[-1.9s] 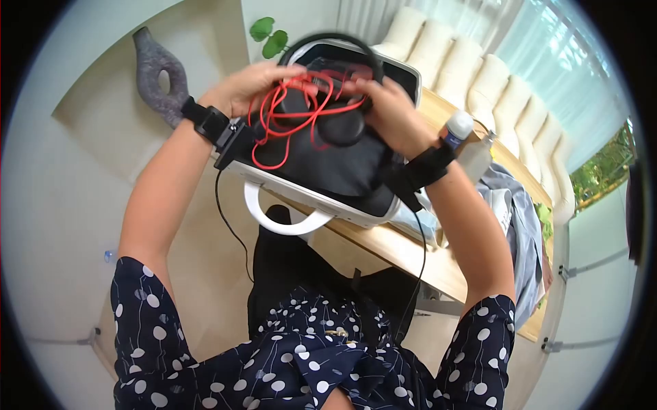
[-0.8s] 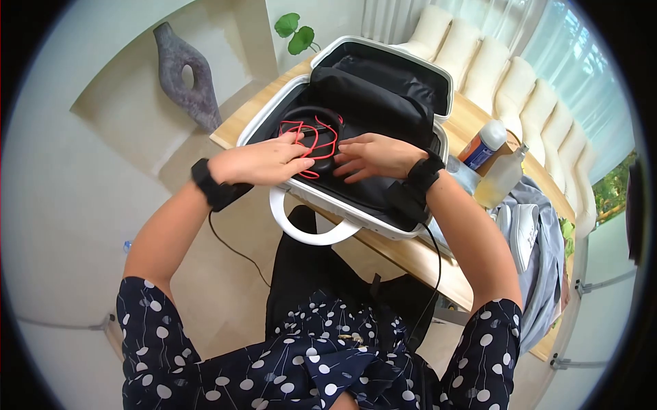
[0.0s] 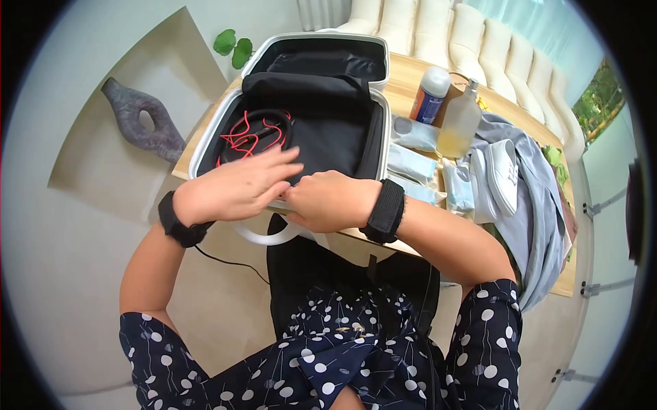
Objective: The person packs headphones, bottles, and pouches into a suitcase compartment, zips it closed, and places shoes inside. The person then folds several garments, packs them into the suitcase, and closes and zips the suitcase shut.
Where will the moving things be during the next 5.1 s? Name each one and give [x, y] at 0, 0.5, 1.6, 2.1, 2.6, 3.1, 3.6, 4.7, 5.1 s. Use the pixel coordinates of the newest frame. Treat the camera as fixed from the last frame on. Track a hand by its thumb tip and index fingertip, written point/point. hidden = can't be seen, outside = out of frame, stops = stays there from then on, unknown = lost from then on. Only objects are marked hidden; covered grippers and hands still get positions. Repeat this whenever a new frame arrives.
frosted bottle with yellow liquid: [460, 124] [460, 124] [461, 129] [466, 133] [333, 114] [333, 117] [332, 125] stops
left hand: [280, 181]/[301, 155] [330, 161]/[333, 143] [377, 164]/[376, 158] [318, 159]/[317, 153] [310, 129]/[309, 108] [324, 149]/[316, 107] [309, 149]/[312, 117] [322, 145]/[327, 110] [331, 130]/[322, 101]
right hand: [301, 217]/[309, 211] [426, 129]/[418, 117] [464, 103]/[471, 93] [482, 117]/[484, 109] [351, 78]/[360, 79] [353, 92]/[356, 104] [363, 130]/[370, 119] [362, 136]/[365, 111] [362, 131]/[368, 120]

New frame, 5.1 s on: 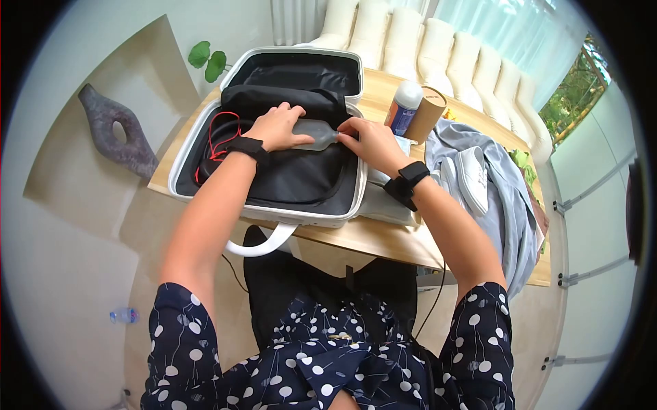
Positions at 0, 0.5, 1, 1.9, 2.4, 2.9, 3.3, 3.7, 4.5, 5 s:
orange and blue spray can: [402, 110] [402, 110] [398, 117] [292, 158] [301, 160] [309, 153] stops
brown cardboard tube: [425, 115] [425, 115] [425, 115] [425, 115] [425, 115] [417, 114] [415, 121] [359, 93] [288, 178] [301, 179]
left hand: [309, 142]/[300, 114] [305, 129]/[297, 117] [304, 130]/[297, 120] [302, 111]/[294, 113] [298, 175]/[289, 152] [299, 161]/[293, 135] [300, 161]/[294, 136] [302, 150]/[291, 137] [288, 193]/[295, 154] [289, 188]/[285, 165]
right hand: [340, 143]/[345, 133] [415, 73]/[420, 64] [396, 119]/[401, 95] [313, 175]/[323, 148] [320, 177]/[327, 154] [417, 102]/[427, 79] [418, 114]/[428, 88] [370, 84]/[391, 57] [304, 160]/[314, 140] [331, 144]/[332, 139]

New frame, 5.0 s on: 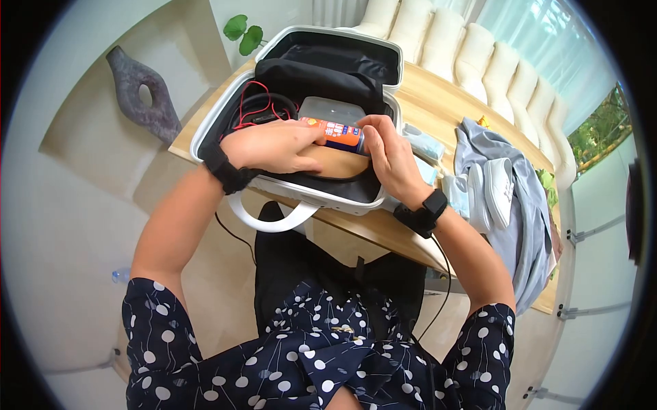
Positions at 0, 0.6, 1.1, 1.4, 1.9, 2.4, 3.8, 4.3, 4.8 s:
pale blue soft pouch: [410, 202] [410, 202] [410, 202] [410, 202] [409, 205] [408, 202] [358, 110] [363, 114] [366, 117]
left hand: [316, 169]/[315, 145] [313, 171]/[316, 148] [302, 161]/[313, 144] [287, 93]/[298, 83] [327, 123]/[323, 105] [327, 117]/[325, 104] [326, 134]/[330, 127] [335, 131]/[353, 112] [342, 135]/[357, 118]
right hand: [366, 130]/[366, 126] [380, 130]/[374, 123] [438, 153]/[438, 146] [429, 211]/[431, 192] [414, 226]/[426, 199] [416, 220]/[427, 194] [351, 108]/[376, 91] [361, 115]/[376, 102] [390, 104]/[395, 99]

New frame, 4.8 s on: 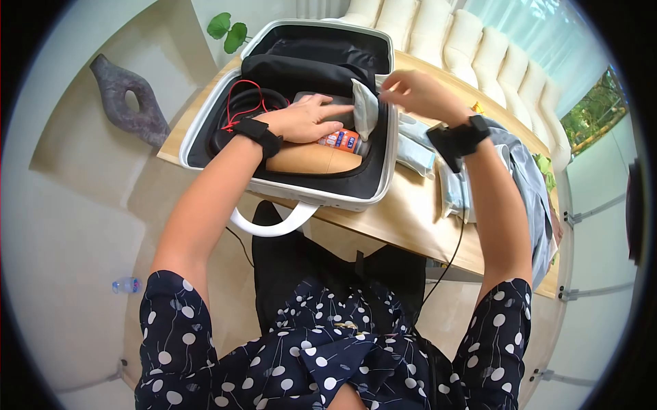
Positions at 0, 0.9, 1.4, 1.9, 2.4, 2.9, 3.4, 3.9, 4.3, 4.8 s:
pale blue soft pouch: [455, 192] [453, 198] [383, 95] [326, 95] [341, 101] [341, 102] [341, 103] [334, 105] stops
pale blue soft pouch: [416, 156] [416, 156] [416, 156] [416, 156] [416, 156] [416, 156] [409, 154] [408, 169] [363, 85] [302, 96]
left hand: [336, 129]/[350, 111] [350, 125]/[357, 104] [315, 80]/[318, 75] [317, 75]/[311, 58] [345, 122]/[345, 90] [340, 125]/[347, 101] [339, 105]/[345, 95] [336, 107]/[336, 92] [292, 65]/[297, 66] [290, 72]/[292, 81]
right hand: [384, 96]/[389, 90] [441, 188]/[457, 163] [393, 82]/[416, 93] [348, 77]/[356, 63] [361, 106]/[362, 95] [359, 107]/[362, 102] [405, 159]/[406, 135] [405, 178]/[421, 160] [352, 74]/[370, 57] [288, 85]/[315, 75]

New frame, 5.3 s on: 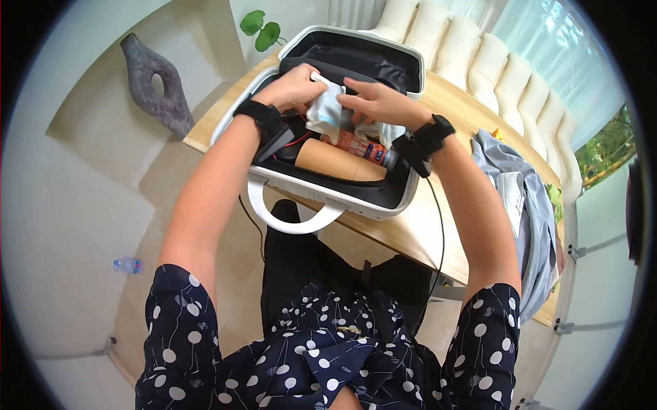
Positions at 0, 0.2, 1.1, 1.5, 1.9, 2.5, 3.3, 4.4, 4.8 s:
pale blue soft pouch: [325, 107] [291, 109] [300, 86] [291, 114] [294, 115] [288, 116] [296, 116] hidden hidden
pale blue soft pouch: [438, 148] [438, 148] [446, 116] [397, 88] [340, 90] [313, 98] [328, 100] hidden hidden
black zippered suitcase divider flap: [345, 75] [345, 75] [345, 75] [345, 75] [345, 75] [345, 75] [344, 76] [365, 126] [352, 130]
left hand: [330, 85]/[321, 80] [294, 87]/[293, 73] [287, 100]/[288, 75] [264, 121]/[289, 97] [281, 109]/[292, 77] [279, 126]/[285, 103] [280, 156]/[303, 107] [278, 139]/[273, 116] [258, 139]/[267, 134]
right hand: [340, 100]/[343, 87] [403, 81]/[400, 71] [441, 114]/[450, 104] [397, 93]/[409, 73] [350, 103]/[353, 76] [322, 107]/[327, 87] [384, 78]/[391, 64] [376, 191]/[366, 176] [374, 196]/[364, 177]

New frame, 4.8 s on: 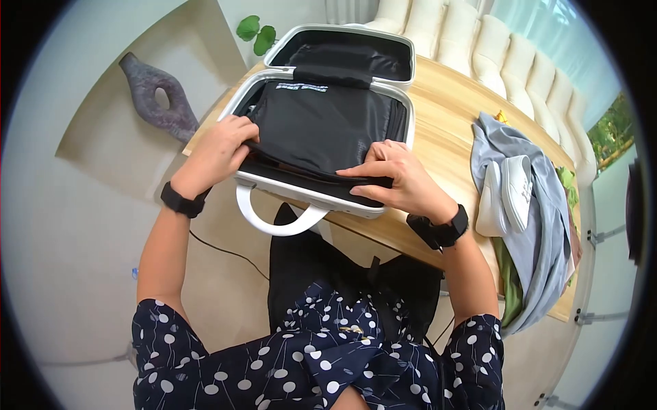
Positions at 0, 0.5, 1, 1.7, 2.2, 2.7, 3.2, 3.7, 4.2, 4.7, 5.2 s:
black zippered suitcase divider flap: [321, 128] [294, 120] [345, 121] [365, 125] [341, 123] [299, 123] [301, 123] [303, 120] [294, 125] [271, 140] [291, 133]
left hand: [241, 147]/[249, 141] [242, 163]/[240, 155] [270, 85]/[269, 77] [264, 75]/[267, 71] [248, 85]/[256, 80] [258, 88]/[263, 80] [257, 83]/[259, 79] [254, 82]/[256, 79] [221, 123]/[221, 122] [246, 172]/[237, 173] [363, 186]/[352, 183]
right hand: [359, 194]/[346, 175] [357, 196]/[344, 179] [360, 196]/[351, 181] [361, 200]/[352, 184] [363, 200]/[354, 185] [361, 199]/[349, 182] [361, 200]/[349, 182] [361, 198]/[351, 180] [361, 198]/[349, 180] [360, 197]/[349, 172] [364, 186]/[370, 172]

